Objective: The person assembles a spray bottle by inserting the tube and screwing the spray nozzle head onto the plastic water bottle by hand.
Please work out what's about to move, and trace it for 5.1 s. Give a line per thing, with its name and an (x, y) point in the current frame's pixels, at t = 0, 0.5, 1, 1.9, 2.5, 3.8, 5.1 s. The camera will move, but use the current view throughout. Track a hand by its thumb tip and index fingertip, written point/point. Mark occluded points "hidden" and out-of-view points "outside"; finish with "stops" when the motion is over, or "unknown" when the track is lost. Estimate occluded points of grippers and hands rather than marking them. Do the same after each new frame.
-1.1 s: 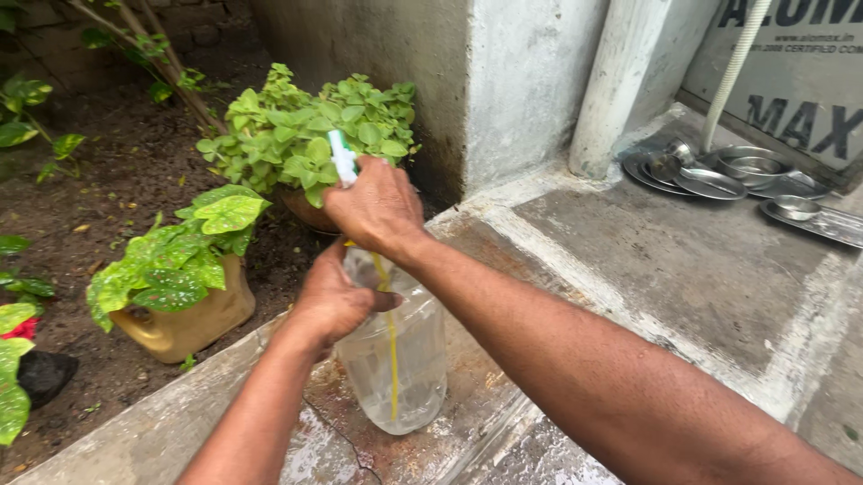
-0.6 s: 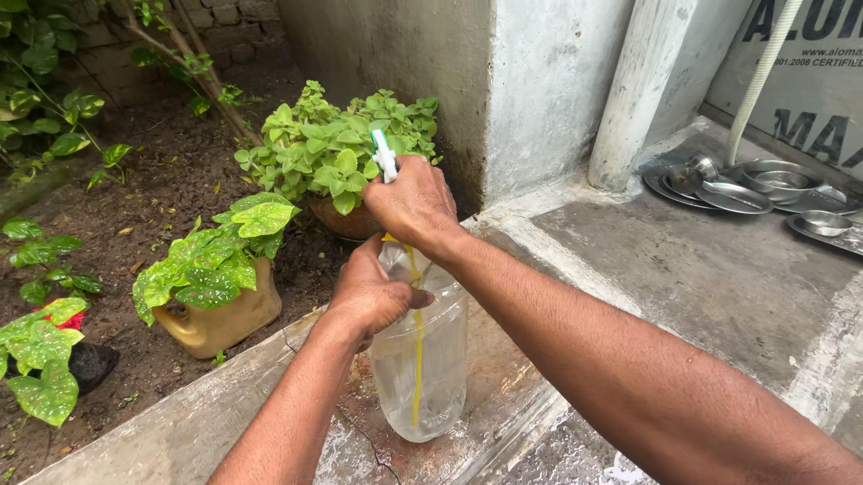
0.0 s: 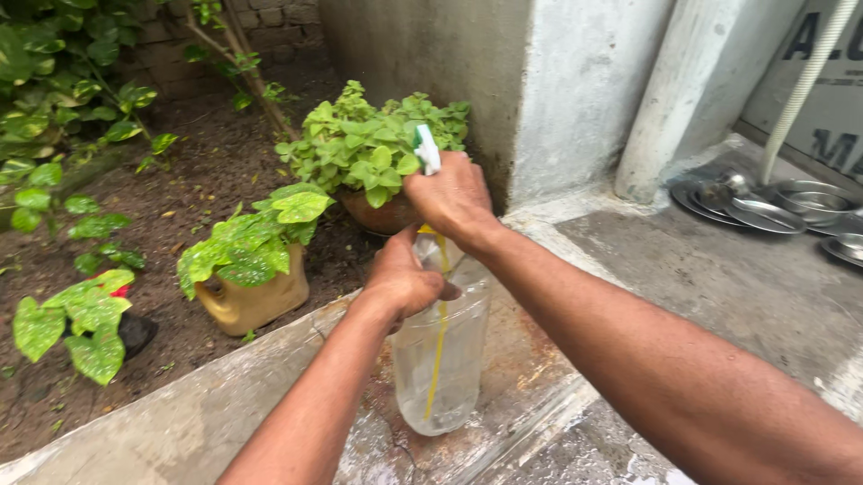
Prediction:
clear plastic spray bottle: (440, 327) (431, 326) (430, 329) (431, 331) (430, 333) (443, 268) (337, 335)
left hand: (458, 295)/(434, 225) (451, 298)/(431, 237) (444, 305)/(421, 245) (445, 308)/(425, 248) (443, 309)/(422, 246) (451, 288)/(452, 241) (343, 335)/(319, 297)
right hand: (414, 173)/(421, 175) (411, 177)/(415, 180) (409, 191)/(416, 190) (408, 194)/(414, 189) (402, 200)/(410, 190) (429, 185)/(429, 179) (278, 257)/(295, 258)

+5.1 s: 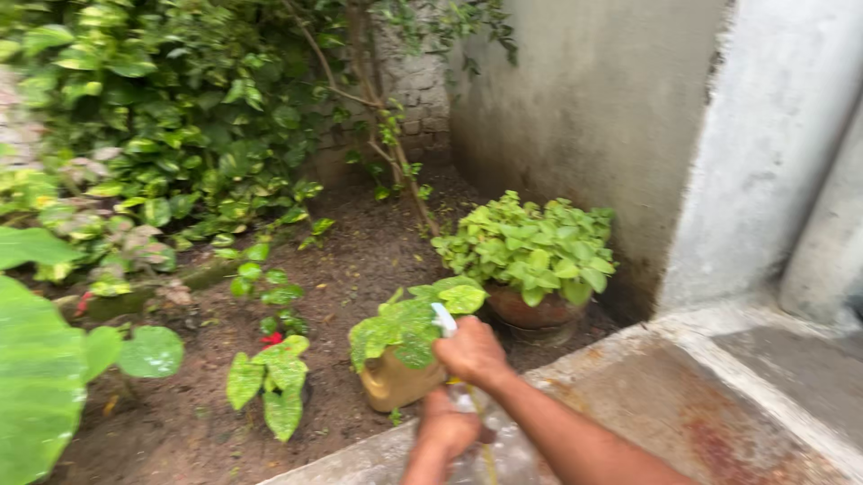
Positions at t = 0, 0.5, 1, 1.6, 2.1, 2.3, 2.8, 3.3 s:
clear plastic spray bottle: (488, 434) (473, 433) (471, 416) (473, 419) (487, 458) (490, 463) (487, 464) (487, 471)
right hand: (444, 349)/(453, 350) (434, 341)/(440, 343) (427, 344)/(434, 347) (433, 344)/(440, 343) stops

